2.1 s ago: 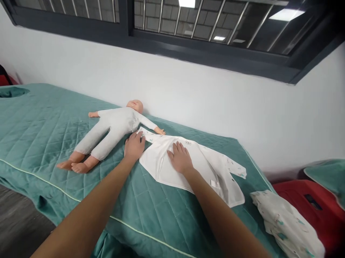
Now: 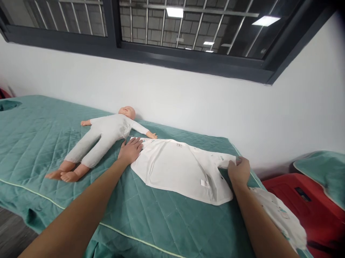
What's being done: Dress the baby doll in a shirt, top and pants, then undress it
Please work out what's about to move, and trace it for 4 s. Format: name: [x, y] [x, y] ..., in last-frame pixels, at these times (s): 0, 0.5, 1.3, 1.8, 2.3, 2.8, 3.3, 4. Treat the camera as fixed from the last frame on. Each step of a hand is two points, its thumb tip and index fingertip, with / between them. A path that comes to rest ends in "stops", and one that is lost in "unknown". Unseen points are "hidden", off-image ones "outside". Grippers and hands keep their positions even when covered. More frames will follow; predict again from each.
right hand: [231, 161]/[238, 157] [211, 162]/[209, 157] [220, 164]/[221, 159] [172, 162]/[176, 150] [169, 150]/[172, 144] [175, 151]/[179, 145] [183, 149]/[187, 145] [185, 150]/[184, 146]

